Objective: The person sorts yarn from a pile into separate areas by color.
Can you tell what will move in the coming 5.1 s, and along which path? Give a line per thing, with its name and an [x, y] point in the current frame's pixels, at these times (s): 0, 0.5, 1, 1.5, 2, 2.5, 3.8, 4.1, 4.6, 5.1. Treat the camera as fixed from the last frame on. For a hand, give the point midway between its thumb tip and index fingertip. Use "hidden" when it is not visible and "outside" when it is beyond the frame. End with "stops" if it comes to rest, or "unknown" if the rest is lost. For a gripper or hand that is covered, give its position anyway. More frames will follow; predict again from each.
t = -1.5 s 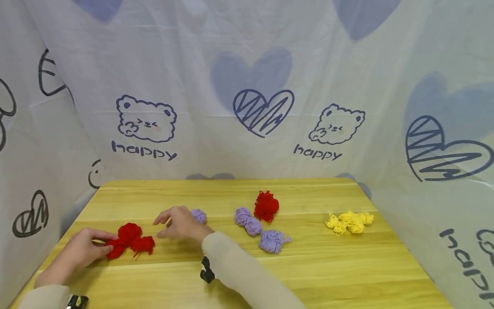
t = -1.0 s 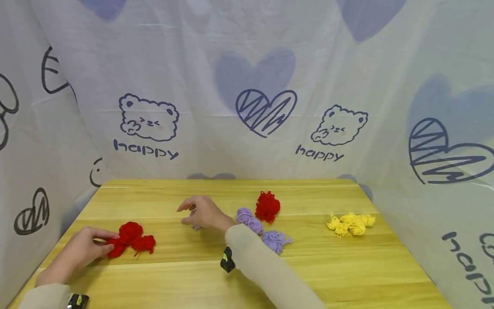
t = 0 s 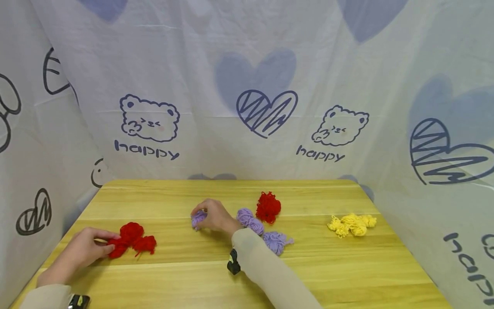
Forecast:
small purple yarn bundle: [199, 221] [197, 223] [189, 226] [188, 231] [191, 242] [192, 256] [193, 269] [194, 271] stops
right hand: [195, 218] [194, 221] [188, 223] [189, 229] [192, 239] [193, 251] [194, 264] [195, 267] stops

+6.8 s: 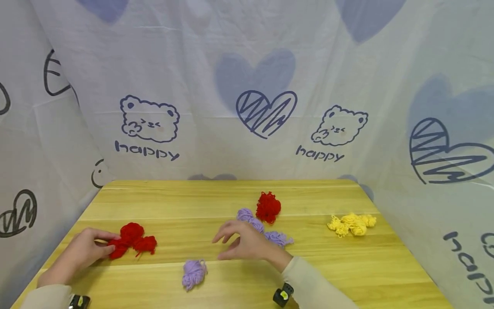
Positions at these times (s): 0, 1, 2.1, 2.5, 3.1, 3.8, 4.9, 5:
round purple yarn bundle: [276, 239] [276, 239] [273, 244] [273, 242] [273, 242] [273, 242] [268, 243] [266, 243]
right hand: [215, 246] [263, 225] [269, 235] [267, 239] [267, 241] [268, 240] [263, 242] [262, 242]

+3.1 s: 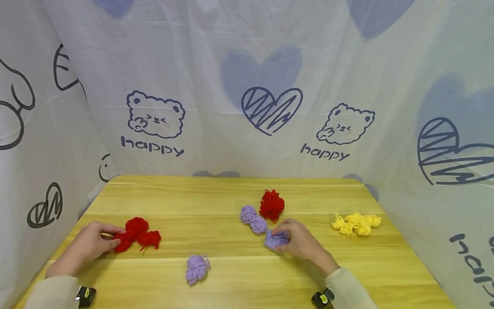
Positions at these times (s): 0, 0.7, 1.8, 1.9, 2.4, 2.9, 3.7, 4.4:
round purple yarn bundle: [276, 239] [277, 240] [271, 240] [269, 240] [263, 241] [254, 246] [239, 254] [232, 260]
right hand: [270, 238] [271, 238] [266, 239] [265, 239] [259, 240] [251, 244] [237, 253] [231, 258]

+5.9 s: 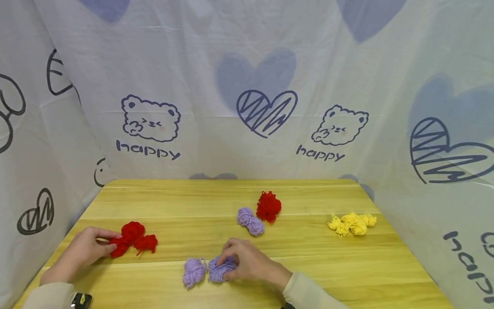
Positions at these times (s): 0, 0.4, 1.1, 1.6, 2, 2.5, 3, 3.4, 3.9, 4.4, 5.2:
right hand: [221, 266] [219, 268] [216, 268] [216, 269] [215, 270] [215, 270] [213, 269] [230, 237] [241, 221] [243, 225] [244, 231]

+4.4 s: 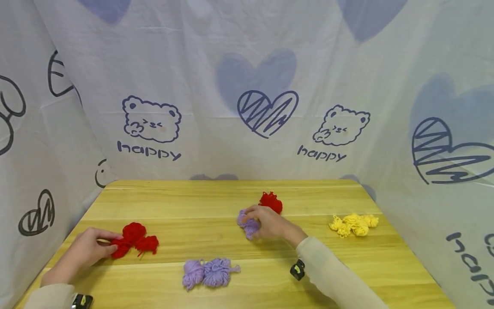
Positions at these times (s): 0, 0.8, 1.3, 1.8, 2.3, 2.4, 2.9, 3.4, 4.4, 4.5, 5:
long purple yarn bundle: [249, 223] [246, 230] [248, 236] [249, 239] [250, 242] [250, 242] [251, 249] [248, 264] [246, 268] stops
left hand: [125, 239] [126, 239] [126, 239] [126, 239] [126, 239] [126, 239] [125, 238] [125, 238] [128, 238] [129, 238] [152, 221]
right hand: [244, 226] [245, 232] [247, 238] [246, 238] [248, 238] [249, 238] [250, 246] [247, 260] [243, 267] stops

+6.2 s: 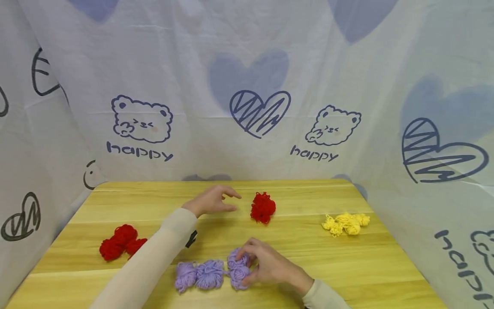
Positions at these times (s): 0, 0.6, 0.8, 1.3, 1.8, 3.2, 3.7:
fluffy red yarn bundle: [262, 208] [262, 208] [263, 208] [263, 208] [261, 208] [215, 205] [195, 215]
left hand: [238, 201] [258, 200] [260, 203] [259, 205] [254, 203] [209, 201] [189, 211]

